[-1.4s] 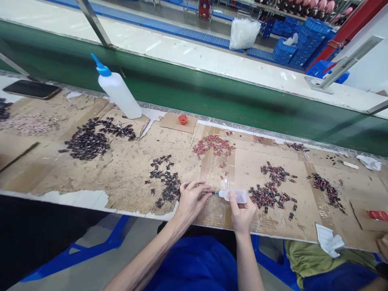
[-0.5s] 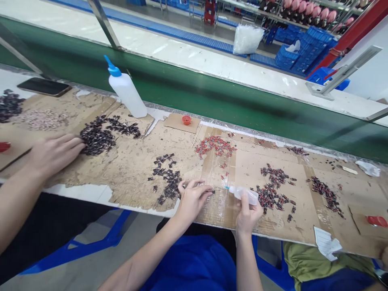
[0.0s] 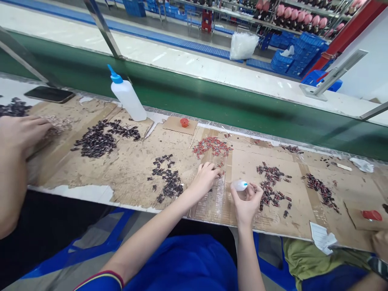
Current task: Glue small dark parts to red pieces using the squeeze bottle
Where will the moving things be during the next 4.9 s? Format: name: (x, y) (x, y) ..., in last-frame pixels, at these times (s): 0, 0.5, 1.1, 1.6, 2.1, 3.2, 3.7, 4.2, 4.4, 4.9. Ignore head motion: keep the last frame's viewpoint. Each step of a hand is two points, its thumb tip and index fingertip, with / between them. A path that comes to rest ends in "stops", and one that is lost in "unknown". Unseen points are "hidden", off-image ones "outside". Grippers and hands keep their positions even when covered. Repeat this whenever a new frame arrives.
small squeeze bottle with blue tip: (239, 186) (238, 185) (238, 185) (238, 185) (238, 185) (240, 183) (250, 184) (245, 193) (231, 192) (224, 192)
small red piece: (221, 175) (217, 192) (221, 189) (215, 190) (218, 192) hidden hidden hidden hidden hidden
small dark part: hidden hidden hidden hidden hidden hidden (180, 192) (204, 190) stops
left hand: (218, 176)/(221, 176) (213, 191)/(215, 196) (206, 191)/(209, 188) (209, 191)/(214, 191) (213, 195)/(217, 195) (179, 184)/(185, 184) (179, 186)/(182, 189) (203, 190)/(208, 185) stops
right hand: (232, 186)/(249, 185) (220, 195)/(216, 193) (220, 194)/(218, 190) (215, 192)/(213, 190) (217, 196)/(216, 193) (234, 186)/(246, 179) (241, 187)/(250, 186) (240, 191)/(242, 190) (231, 189)/(229, 194) (221, 189)/(221, 195)

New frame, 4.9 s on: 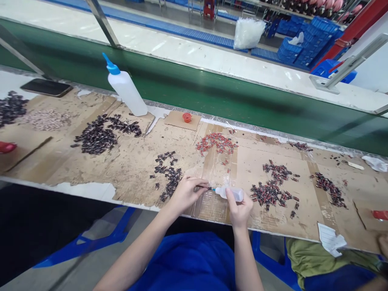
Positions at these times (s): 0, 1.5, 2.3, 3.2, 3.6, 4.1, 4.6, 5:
small squeeze bottle with blue tip: (229, 192) (244, 185) stops
small dark part: (209, 188) (209, 188) hidden (214, 191) (215, 193) (215, 196) hidden hidden
left hand: (207, 189)/(210, 185) (215, 170)/(217, 171) (220, 197)/(220, 195) (211, 190)/(215, 191) (214, 195)/(217, 195) (215, 198)/(217, 197) (188, 190)/(195, 187) (200, 191)/(205, 194)
right hand: (227, 189)/(226, 195) (238, 185)/(253, 186) (222, 195)/(218, 194) (217, 191)/(216, 193) (219, 194)/(216, 195) (219, 198)/(216, 194) (255, 197)/(264, 188) (238, 188)/(245, 185)

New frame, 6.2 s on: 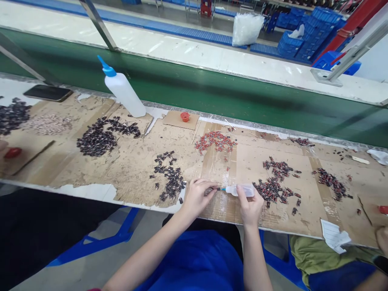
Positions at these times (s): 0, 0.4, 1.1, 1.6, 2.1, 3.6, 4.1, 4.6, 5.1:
small squeeze bottle with blue tip: (240, 190) (241, 190) (239, 191) (248, 183) (245, 182) stops
small dark part: (218, 189) (218, 189) (218, 188) (216, 187) (216, 187) (217, 190) (221, 192) (223, 191) (247, 201)
small red piece: hidden hidden hidden hidden (227, 166) (219, 190) (224, 191) (225, 191) (249, 201)
left hand: (215, 189)/(218, 188) (215, 189)/(218, 189) (215, 189)/(218, 189) (219, 181)/(221, 181) (224, 169)/(226, 171) (215, 190)/(219, 191) (219, 193)/(225, 195) (221, 195)/(226, 194) (223, 204)/(228, 192)
right hand: (237, 186)/(237, 190) (239, 185)/(238, 190) (237, 186)/(237, 190) (241, 186)/(255, 186) (243, 199)/(251, 202) (220, 191)/(219, 191) (223, 194)/(223, 192) (225, 196)/(224, 194) (251, 205)/(250, 204)

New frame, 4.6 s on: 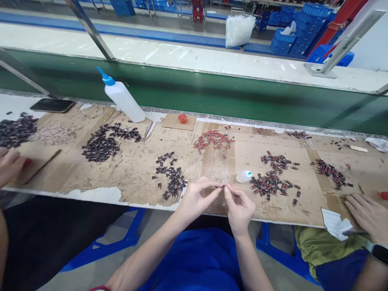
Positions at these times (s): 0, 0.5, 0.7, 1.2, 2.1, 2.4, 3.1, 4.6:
small squeeze bottle with blue tip: (244, 176) (244, 176) (244, 176) (244, 176) (259, 183) (259, 182) (258, 182) (236, 182)
small dark part: (223, 186) (247, 194) hidden hidden hidden hidden hidden hidden
small red piece: (224, 185) (248, 194) hidden hidden hidden hidden hidden hidden
bunch of small dark parts: (175, 181) (175, 181) hidden hidden (173, 173) (182, 178) stops
small dark part: hidden hidden hidden hidden hidden hidden (201, 163) (215, 180)
left hand: (220, 189)/(225, 188) (223, 197)/(227, 186) (192, 182)/(199, 180) (180, 179)/(188, 179) (185, 177)/(181, 161) (204, 184)/(206, 164) (202, 163)/(203, 165) (212, 179)/(214, 179)
right hand: (225, 189)/(224, 188) (250, 197)/(250, 197) (265, 188)/(268, 183) (238, 179)/(246, 177) (269, 179)/(260, 178) (268, 179)/(260, 177) (266, 179)/(260, 178) (234, 178)/(233, 182)

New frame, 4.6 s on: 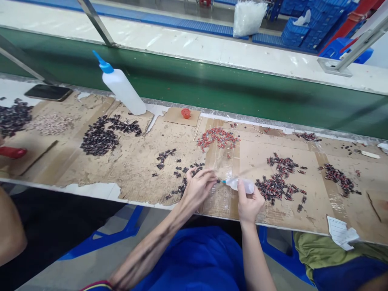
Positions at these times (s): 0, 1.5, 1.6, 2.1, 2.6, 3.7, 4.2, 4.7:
small dark part: (218, 181) (217, 181) (217, 181) (218, 183) (219, 184) (221, 190) (252, 200) hidden
small red piece: hidden hidden hidden (221, 188) (224, 186) (223, 189) (254, 200) hidden
left hand: (214, 180)/(217, 180) (228, 156)/(229, 159) (227, 157)/(228, 161) (218, 187)/(221, 188) (214, 182)/(218, 185) (218, 192)/(224, 193) (225, 191)/(230, 180) (201, 161)/(203, 165)
right hand: (239, 181)/(237, 185) (238, 187)/(257, 183) (240, 194)/(260, 193) (224, 192)/(221, 189) (225, 191)/(223, 186) (222, 193)/(221, 191) (256, 204)/(259, 197) (240, 188)/(248, 181)

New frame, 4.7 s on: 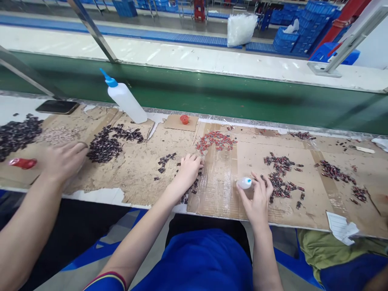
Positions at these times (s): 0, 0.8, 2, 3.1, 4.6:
small squeeze bottle with blue tip: (244, 184) (252, 188) (241, 187) (249, 180) (243, 177)
left hand: (201, 163)/(202, 167) (215, 185)/(219, 182) (216, 184)/(219, 185) (203, 161)/(208, 161) (216, 185)/(222, 186)
right hand: (238, 187)/(246, 180) (254, 185)/(250, 187) (241, 182)/(239, 190) (240, 179)/(255, 176) (224, 189)/(222, 186)

